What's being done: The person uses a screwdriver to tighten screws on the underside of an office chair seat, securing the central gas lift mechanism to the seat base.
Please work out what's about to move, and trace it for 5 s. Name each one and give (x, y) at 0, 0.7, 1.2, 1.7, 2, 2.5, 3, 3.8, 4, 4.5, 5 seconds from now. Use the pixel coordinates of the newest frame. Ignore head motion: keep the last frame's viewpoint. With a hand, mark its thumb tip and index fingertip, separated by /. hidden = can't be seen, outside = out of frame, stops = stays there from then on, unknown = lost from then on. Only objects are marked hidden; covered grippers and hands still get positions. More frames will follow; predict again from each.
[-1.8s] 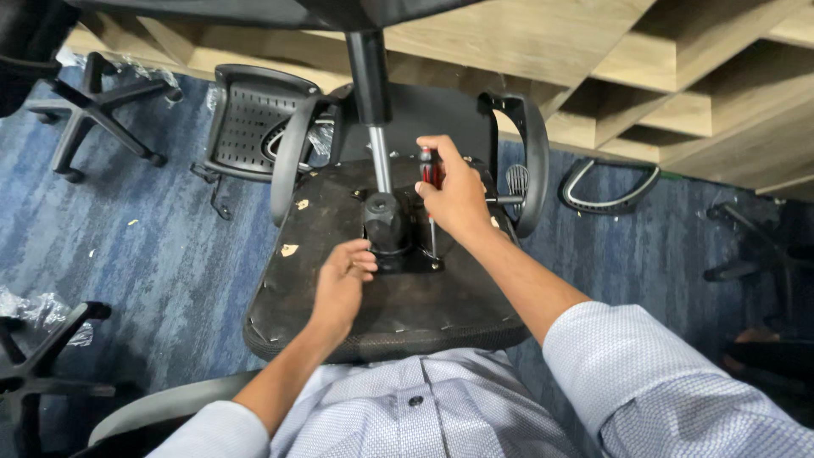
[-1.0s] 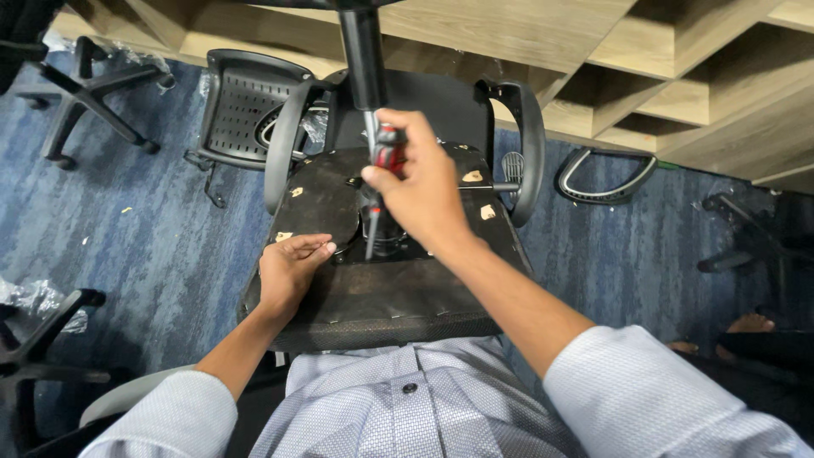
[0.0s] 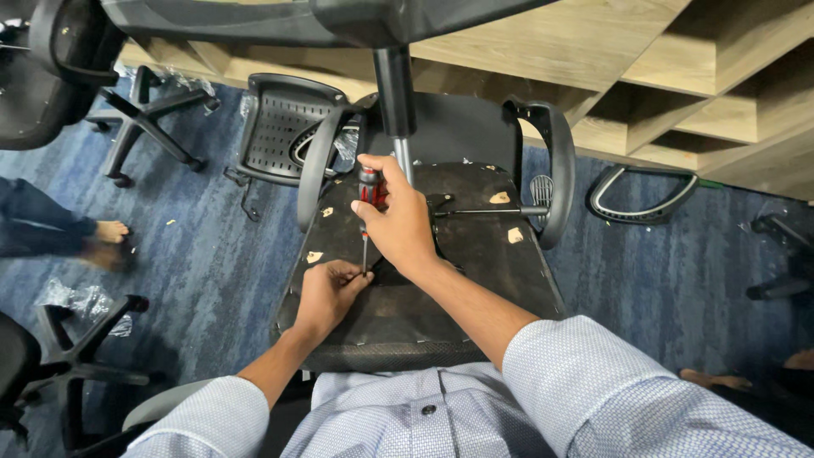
left hand: (369, 277)/(367, 274) (376, 284)/(366, 283) (382, 276)/(364, 278) (386, 277)/(368, 277) (382, 278)/(372, 278) stops
right hand: (354, 206)/(362, 159) (355, 206)/(360, 162) (353, 205)/(356, 162) (349, 207)/(349, 165) (352, 203)/(355, 159) (367, 197)/(367, 156) (357, 199)/(358, 159) (352, 196)/(364, 165) (346, 197)/(361, 164) (341, 199)/(347, 162) (339, 213)/(340, 176)

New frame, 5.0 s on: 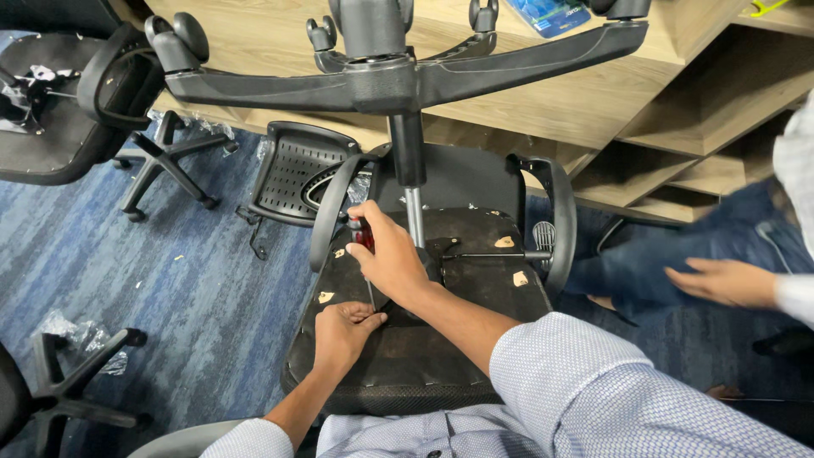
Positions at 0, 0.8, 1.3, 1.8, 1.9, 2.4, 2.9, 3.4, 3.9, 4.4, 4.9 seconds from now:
right hand: (351, 250)/(354, 216) (347, 242)/(346, 216) (343, 243)/(344, 217) (340, 243)/(342, 213) (344, 238)/(344, 208) (337, 241)/(335, 217) (335, 237)/(337, 215) (339, 231)/(341, 210) (336, 242)/(340, 217) (338, 246)/(344, 216) (347, 241)/(351, 217)

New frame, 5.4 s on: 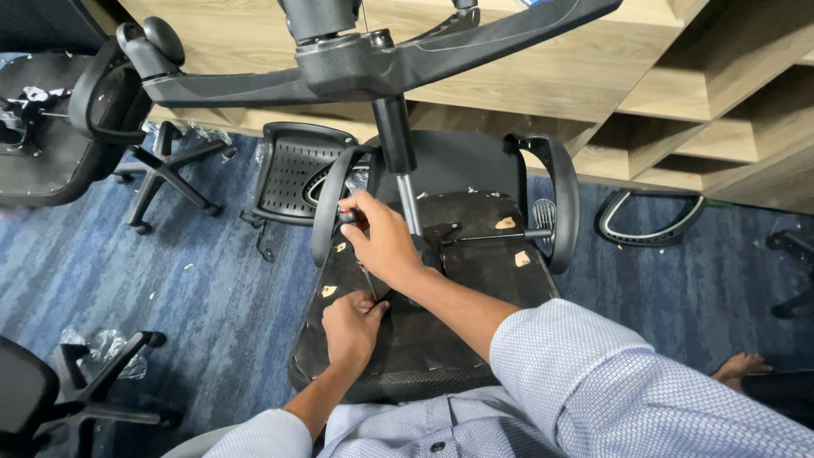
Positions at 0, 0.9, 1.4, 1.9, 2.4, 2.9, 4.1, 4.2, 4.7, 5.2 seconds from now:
right hand: (343, 228)/(342, 207) (351, 238)/(350, 203) (350, 232)/(345, 204) (350, 231)/(342, 205) (343, 233)/(340, 204) (339, 244)/(341, 211) (347, 242)/(347, 209) (349, 235)/(345, 202) (348, 243)/(345, 208) (337, 244)/(330, 210)

